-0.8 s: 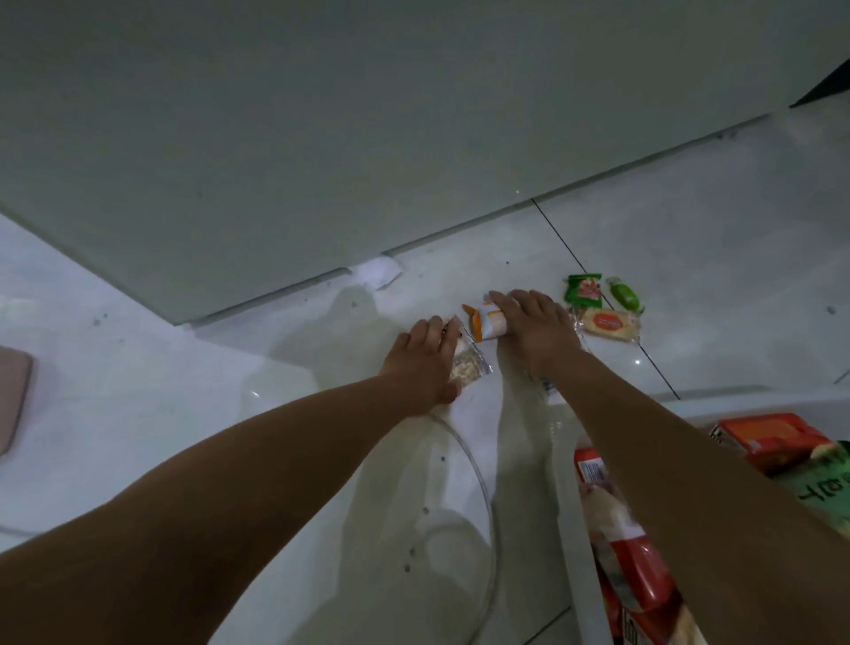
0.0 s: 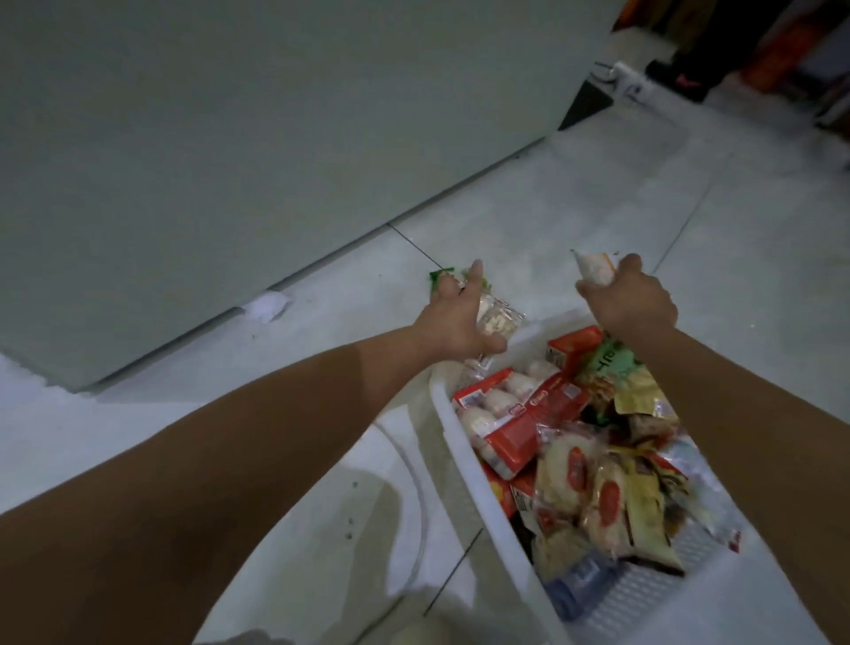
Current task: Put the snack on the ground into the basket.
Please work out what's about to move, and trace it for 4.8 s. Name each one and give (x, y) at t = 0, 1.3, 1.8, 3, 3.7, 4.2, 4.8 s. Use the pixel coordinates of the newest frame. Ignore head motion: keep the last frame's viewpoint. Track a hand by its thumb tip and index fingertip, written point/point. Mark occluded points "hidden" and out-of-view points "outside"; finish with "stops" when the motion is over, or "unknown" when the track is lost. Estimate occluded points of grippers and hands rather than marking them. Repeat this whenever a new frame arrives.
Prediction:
clear snack packet with barcode: (495, 321) (516, 398) stops
clear snack packet with barcode: hidden (454, 349) (455, 349) (315, 332) (312, 348) (247, 391) (222, 429)
small green snack packets: (452, 281) (452, 281) (452, 281) (416, 296) (381, 318) (314, 359) (314, 377)
wrapped rice cracker with red label: (469, 301) (469, 301) hidden (430, 329) (400, 366) (351, 434) (363, 445)
left hand: (503, 345)/(476, 258) (425, 329)/(402, 277) (444, 379)/(464, 353) (336, 370)/(311, 325) (331, 374)/(308, 334) (250, 433)/(246, 369) (218, 460)/(211, 393)
right hand: (584, 279)/(621, 272) (502, 257)/(518, 235) (433, 286)/(444, 259) (403, 287)/(443, 252) (360, 324)/(384, 289) (292, 368)/(310, 326) (300, 385)/(310, 375)

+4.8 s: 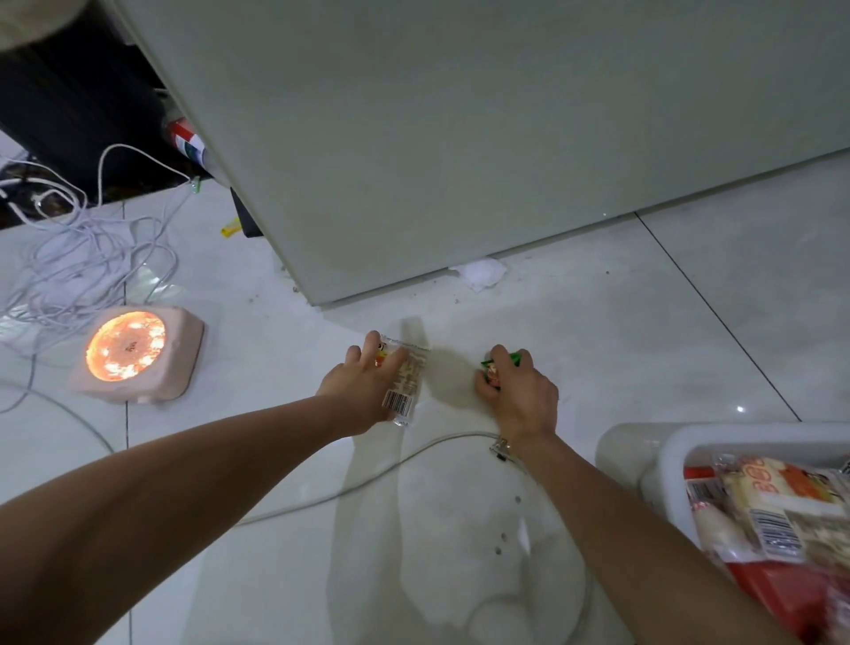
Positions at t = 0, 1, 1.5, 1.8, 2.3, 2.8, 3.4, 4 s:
clear snack packet with barcode: (400, 379) outside outside stops
small green snack packets: (501, 364) outside outside stops
wrapped rice cracker with red label: (503, 450) (503, 450) (503, 450) (503, 450) (527, 432) (550, 414) (743, 375) hidden
left hand: (394, 412)/(404, 345) outside outside (564, 353)/(566, 291) (412, 374)/(407, 313) (447, 393)/(445, 332) (638, 386)/(650, 310) outside
right hand: (485, 368)/(496, 361) outside outside (748, 327)/(789, 273) (496, 417)/(528, 382) (542, 427)/(566, 407) (791, 430)/(787, 384) outside

